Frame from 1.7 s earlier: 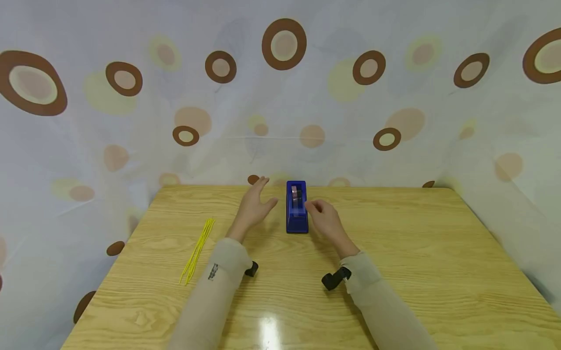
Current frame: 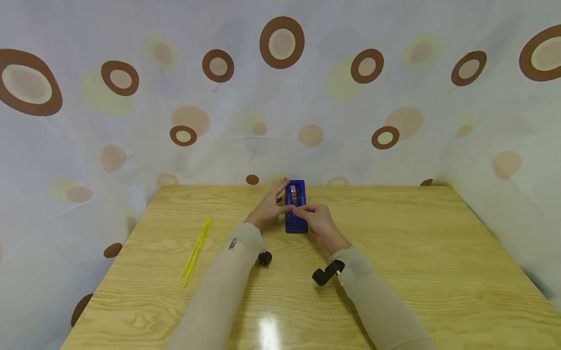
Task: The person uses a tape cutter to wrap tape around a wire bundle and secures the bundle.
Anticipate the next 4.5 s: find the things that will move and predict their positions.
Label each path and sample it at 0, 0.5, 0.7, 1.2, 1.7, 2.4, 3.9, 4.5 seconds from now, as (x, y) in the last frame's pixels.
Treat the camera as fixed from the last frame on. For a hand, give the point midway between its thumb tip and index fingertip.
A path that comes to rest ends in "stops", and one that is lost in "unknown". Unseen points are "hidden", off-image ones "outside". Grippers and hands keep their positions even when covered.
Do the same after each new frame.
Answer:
clear tape strip: (295, 207) (294, 205) (295, 205) (296, 207) (296, 212) (297, 217) (297, 226) (296, 230)
right hand: (299, 208) (300, 206) (301, 207) (302, 214) (302, 221) (304, 231) (303, 244) (303, 252)

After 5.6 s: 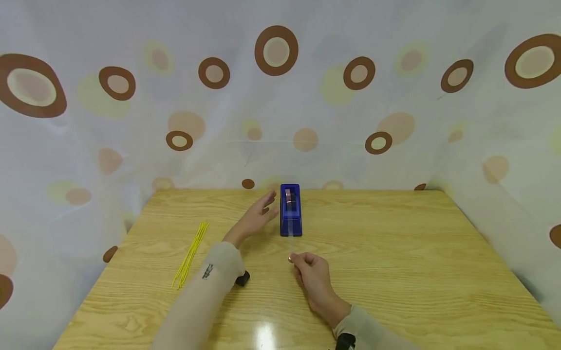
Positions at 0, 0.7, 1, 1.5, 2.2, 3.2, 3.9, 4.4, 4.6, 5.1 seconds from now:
left hand: (284, 198) (275, 201) (270, 203) (256, 207) (226, 211) (201, 225) (201, 235) (203, 241) (203, 243) (202, 246)

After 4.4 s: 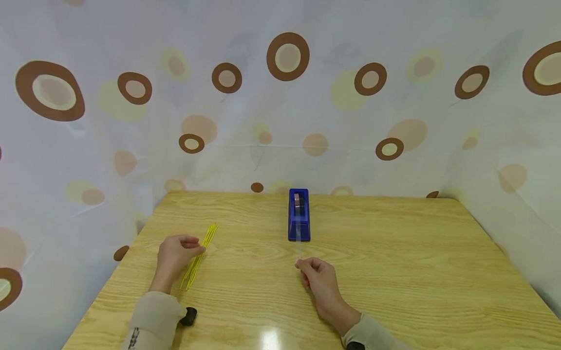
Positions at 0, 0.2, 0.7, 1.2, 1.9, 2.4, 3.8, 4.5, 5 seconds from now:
yellow wire bundle: (198, 257) (198, 256) (197, 256) (198, 255) (196, 253) (195, 252) (196, 248) (209, 248) (217, 246)
left hand: (212, 242) (212, 245) (211, 247) (212, 248) (212, 247) (213, 247) (216, 240) (229, 242) (238, 243)

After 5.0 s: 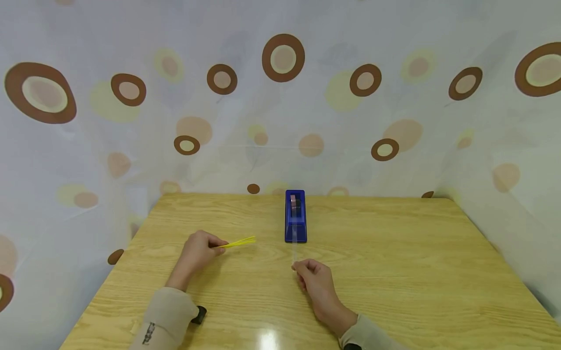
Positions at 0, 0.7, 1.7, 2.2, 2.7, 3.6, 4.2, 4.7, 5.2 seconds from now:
yellow wire bundle: (213, 248) (223, 249) (237, 245) (245, 245) (257, 248) (271, 250) (278, 255) (283, 259) (286, 262)
left hand: (234, 244) (243, 243) (256, 241) (261, 245) (272, 246) (285, 249) (291, 254) (295, 257) (293, 262)

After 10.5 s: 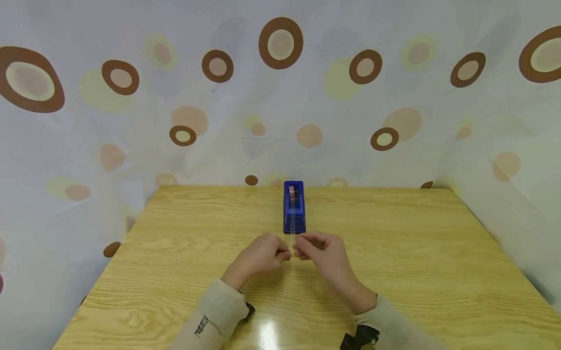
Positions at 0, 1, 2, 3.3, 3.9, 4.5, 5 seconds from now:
right hand: (302, 237) (304, 233) (302, 254) (300, 251) stops

